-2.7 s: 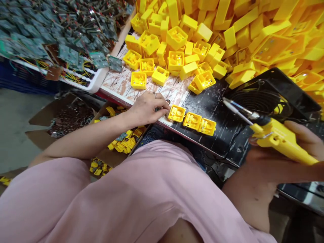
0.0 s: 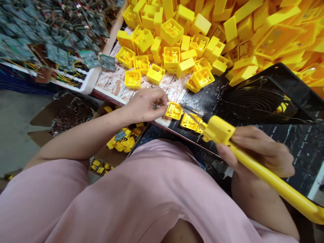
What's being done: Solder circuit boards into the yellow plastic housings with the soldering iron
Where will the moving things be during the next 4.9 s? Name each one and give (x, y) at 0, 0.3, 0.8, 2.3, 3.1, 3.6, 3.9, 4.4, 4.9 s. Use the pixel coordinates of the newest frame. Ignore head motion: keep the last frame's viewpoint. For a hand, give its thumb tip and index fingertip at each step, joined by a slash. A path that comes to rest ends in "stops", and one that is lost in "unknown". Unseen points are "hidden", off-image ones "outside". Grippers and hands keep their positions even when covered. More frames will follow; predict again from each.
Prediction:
yellow soldering iron: (233, 143) (215, 139) (226, 141) (225, 132) (199, 105) (222, 156) (212, 153) (227, 153) (239, 132)
small green circuit board: (157, 104) hidden hidden (156, 115) hidden hidden hidden hidden hidden
left hand: (164, 107)/(164, 108) (166, 104)/(167, 106) (166, 105)/(167, 106) (160, 107)/(162, 109) (167, 109)/(167, 111) (167, 109)/(163, 113) (166, 111)/(162, 113) (166, 112)/(163, 113) (171, 118)/(184, 96)
right hand: (205, 141)/(221, 137) (198, 137)/(208, 138) (206, 137)/(217, 142) (205, 143)/(213, 120) (177, 122)/(182, 112) (208, 152)/(227, 140) (197, 149)/(205, 149) (213, 152)/(215, 153) (214, 139)/(218, 128)

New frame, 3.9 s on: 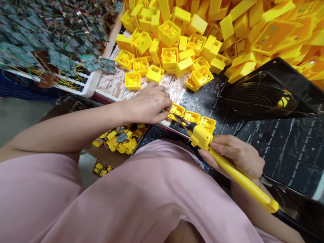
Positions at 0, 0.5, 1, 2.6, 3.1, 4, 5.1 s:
yellow soldering iron: (214, 150) (229, 149) (240, 128) (221, 110) (203, 101) (239, 138) (220, 150)
small green circuit board: hidden hidden hidden hidden (155, 111) (160, 98) hidden
left hand: (166, 110)/(163, 113) (167, 111)/(163, 113) (172, 117)/(184, 95) (94, 38)/(93, 30) (147, 90)/(152, 78) (163, 101)/(167, 98) (172, 109)/(167, 112)
right hand: (199, 147)/(206, 146) (215, 149)/(217, 150) (215, 137)/(219, 125) (190, 126)/(201, 112) (181, 120)/(184, 108) (223, 146)/(257, 113) (205, 146)/(216, 149)

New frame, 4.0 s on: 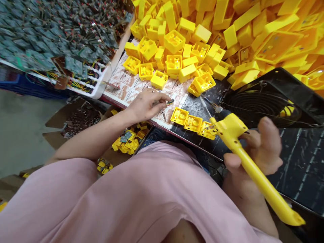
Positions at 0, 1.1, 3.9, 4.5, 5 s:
yellow soldering iron: (238, 145) (219, 156) hidden (223, 114) (213, 114)
yellow plastic housing: (208, 130) (208, 130) (208, 130) (208, 130) (198, 128)
small green circuit board: hidden hidden hidden (110, 77) (170, 109)
left hand: (165, 105)/(170, 102) (174, 113)/(169, 115) (176, 123)/(184, 109) (106, 67)/(109, 73) (169, 109)/(174, 112)
right hand: (222, 152)/(256, 122) (204, 151)/(215, 155) unknown

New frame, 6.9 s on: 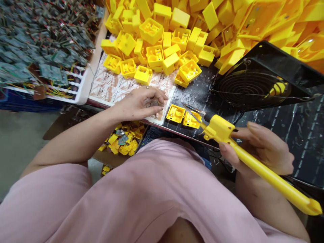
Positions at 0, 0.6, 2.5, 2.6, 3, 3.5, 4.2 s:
yellow soldering iron: (233, 142) (224, 143) (225, 116) (217, 111) (209, 106) stops
yellow plastic housing: (176, 114) (176, 114) (138, 126) (124, 136) hidden hidden hidden
yellow plastic housing: (192, 119) (192, 119) (192, 119) (191, 120) (184, 117) stops
yellow plastic housing: (143, 76) (143, 76) (143, 76) (143, 76) (151, 91) (164, 107) (165, 109)
left hand: (161, 108)/(162, 105) (168, 108)/(167, 109) (149, 126)/(153, 104) (141, 121)/(143, 100) (155, 94)/(158, 83) (170, 111)/(168, 91) (143, 134)/(145, 131)
right hand: (216, 138)/(242, 126) (209, 142)/(226, 132) (199, 130)/(202, 122) (192, 130)/(197, 119) (185, 123)/(190, 111) (185, 124)/(192, 112) (185, 124)/(194, 110)

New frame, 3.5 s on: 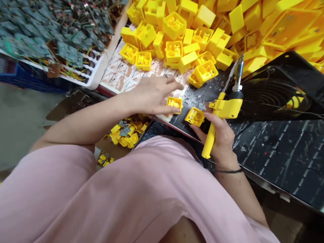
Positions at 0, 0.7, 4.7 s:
yellow soldering iron: (223, 111) (223, 111) (220, 126)
left hand: (180, 109)/(181, 89) (146, 128)/(148, 126) (111, 127)/(108, 121)
right hand: (192, 125)/(204, 113) (192, 125)/(205, 111) (194, 133)/(213, 114)

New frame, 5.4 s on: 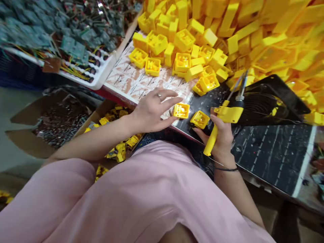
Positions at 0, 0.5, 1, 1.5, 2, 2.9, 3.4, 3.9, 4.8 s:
yellow soldering iron: (225, 117) (226, 122) (215, 114) (217, 116) (202, 106) (223, 114) (219, 122) (245, 133) (223, 135)
yellow plastic housing: (200, 119) (205, 126) (205, 125) hidden hidden hidden hidden (220, 131) hidden
yellow plastic housing: (181, 111) (190, 119) (192, 119) (200, 123) (201, 124) (202, 126) (203, 121) (206, 123) hidden
yellow plastic housing: (153, 67) (153, 67) (161, 93) (181, 114) (189, 116) stops
yellow plastic housing: (138, 57) (138, 57) (151, 79) (170, 105) (178, 110) stops
small green circuit board: hidden hidden hidden hidden hidden (147, 60) (147, 99) (152, 96) (162, 100)
left hand: (172, 119)/(177, 104) (184, 115)/(189, 98) (156, 98)/(159, 88) (161, 110)/(174, 94) (179, 119)/(181, 102) (139, 57)/(150, 51) (150, 100)/(150, 95) (162, 103)/(166, 101) (169, 103)/(168, 104)
right hand: (195, 127)/(209, 114) (202, 133)/(218, 120) (189, 129)/(198, 114) (196, 128)/(204, 115) (188, 121)/(188, 110) (203, 122)/(202, 114) (195, 129)/(200, 128) (249, 140)/(265, 117) (209, 134)/(221, 122)

